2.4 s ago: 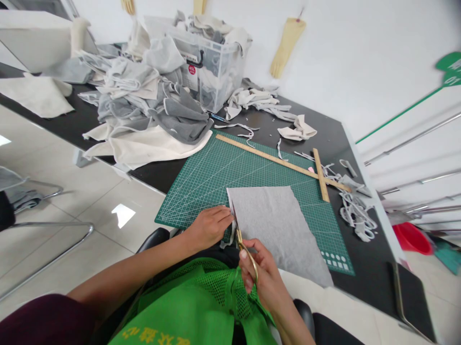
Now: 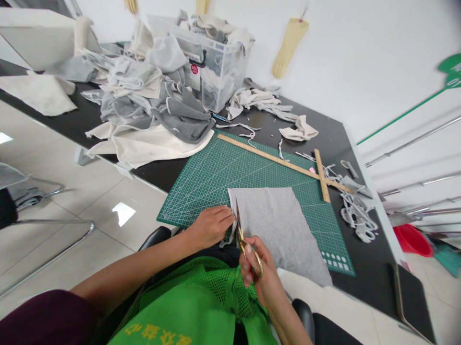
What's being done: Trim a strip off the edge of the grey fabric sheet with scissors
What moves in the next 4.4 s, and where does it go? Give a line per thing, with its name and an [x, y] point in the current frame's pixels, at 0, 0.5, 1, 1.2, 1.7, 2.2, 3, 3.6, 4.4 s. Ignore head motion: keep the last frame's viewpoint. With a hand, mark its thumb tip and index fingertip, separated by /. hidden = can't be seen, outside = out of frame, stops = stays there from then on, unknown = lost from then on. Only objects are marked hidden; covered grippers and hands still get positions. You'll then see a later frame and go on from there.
right hand: [246, 244]/[243, 247] [243, 247]/[241, 245] [242, 237]/[242, 240] [242, 237]/[241, 239] [244, 239]/[243, 241] [244, 239]/[242, 241] [242, 245]/[241, 243] [243, 234]/[241, 237] [243, 240]/[242, 240]

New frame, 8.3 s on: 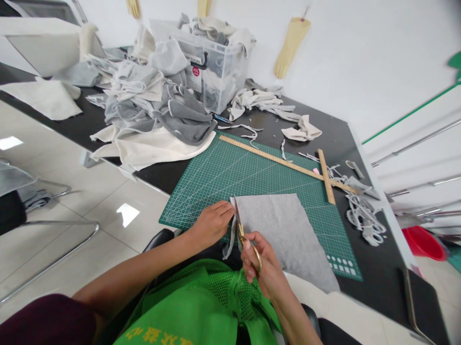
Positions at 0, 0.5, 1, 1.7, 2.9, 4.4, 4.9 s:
gold-handled scissors: [242, 233] [241, 233] [241, 230] [240, 228] [240, 225] [239, 225] [238, 222]
right hand: [244, 241]/[243, 243] [240, 243]/[242, 242] [242, 237]/[244, 239] [238, 236]/[241, 237] [239, 232]/[242, 235] [236, 234]/[241, 236] [238, 228]/[242, 232]

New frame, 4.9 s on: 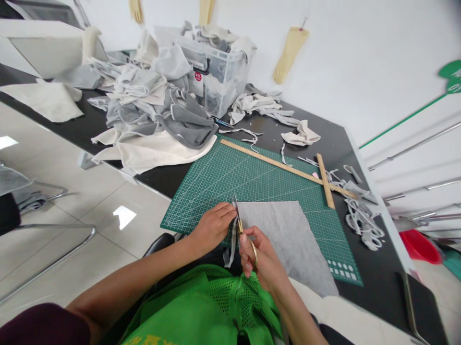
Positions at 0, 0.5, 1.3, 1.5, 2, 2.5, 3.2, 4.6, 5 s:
gold-handled scissors: [241, 227] [240, 224] [240, 225] [240, 222] [240, 223] [241, 221] [243, 220] [264, 221] [272, 216]
grey fabric sheet: [285, 243] [284, 243] [284, 244] [284, 243] [284, 243] [285, 243] [286, 244] [283, 230] [283, 230]
narrow grey fabric strip: [233, 239] [233, 238] [233, 238] [233, 237] [233, 237] [233, 237] [234, 237] [232, 232] [228, 222]
left hand: [229, 218]/[239, 219] [229, 218]/[240, 218] [229, 218]/[239, 220] [231, 218]/[239, 218] [231, 219]/[239, 220] [231, 220]/[239, 220] [232, 220]/[241, 219] [231, 212]/[238, 213] [230, 200]/[232, 203]
right hand: [241, 233]/[244, 237] [240, 231]/[242, 235] [238, 232]/[243, 235] [240, 229]/[243, 233] [237, 232]/[241, 235] [240, 228]/[243, 232] [243, 228]/[244, 231] [260, 236]/[263, 228] [273, 234]/[267, 222]

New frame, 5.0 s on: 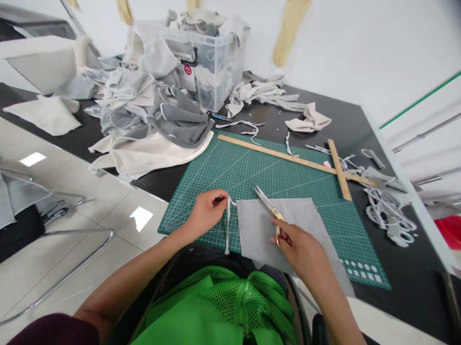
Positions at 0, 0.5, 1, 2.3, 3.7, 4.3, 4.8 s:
gold-handled scissors: [276, 214] [275, 173] [290, 161] [291, 160] [289, 163] [295, 164] [298, 162]
narrow grey fabric strip: [228, 222] [218, 210] [218, 197] [218, 197] [219, 188] [221, 189] [223, 190]
left hand: [227, 200]/[230, 203] [230, 162]/[231, 162] [223, 171]/[218, 157] [193, 253]/[200, 249] [257, 156]/[257, 158] [251, 158]/[248, 148] [252, 154]/[252, 158]
right hand: [277, 234]/[271, 220] [271, 187]/[272, 179] [281, 170]/[287, 165] [282, 171]/[286, 165] [291, 173]/[290, 169] [305, 176]/[298, 175] [272, 203]/[270, 175]

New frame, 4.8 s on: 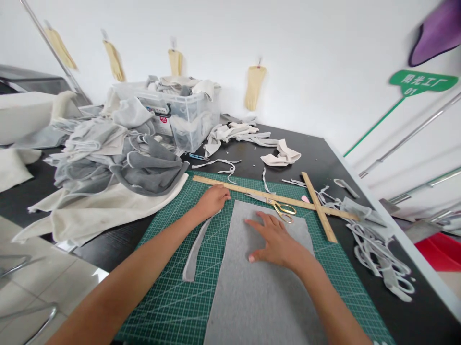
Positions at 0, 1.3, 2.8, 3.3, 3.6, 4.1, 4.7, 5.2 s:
gold-handled scissors: [274, 203] [274, 203] [273, 200] [281, 200] [284, 201] [292, 201] hidden hidden
grey fabric sheet: [263, 273] [246, 258] [236, 251] [240, 249] [238, 248] [236, 249] [261, 251] [277, 236]
narrow grey fabric strip: [198, 241] [240, 206] [249, 206] [256, 208] [254, 207] [246, 208] hidden hidden
left hand: [229, 196]/[228, 200] [249, 205]/[246, 203] [225, 202]/[227, 204] [233, 204]/[232, 193] [231, 203]/[230, 196] [229, 197]/[226, 187] [223, 220]/[223, 211] [227, 206]/[228, 199]
right hand: [253, 257]/[249, 220] [248, 206]/[244, 210] [274, 205]/[269, 198] [287, 196]/[286, 197] [279, 198]/[280, 194] [272, 215]/[278, 211] [286, 203]/[293, 209] [311, 194]/[316, 195]

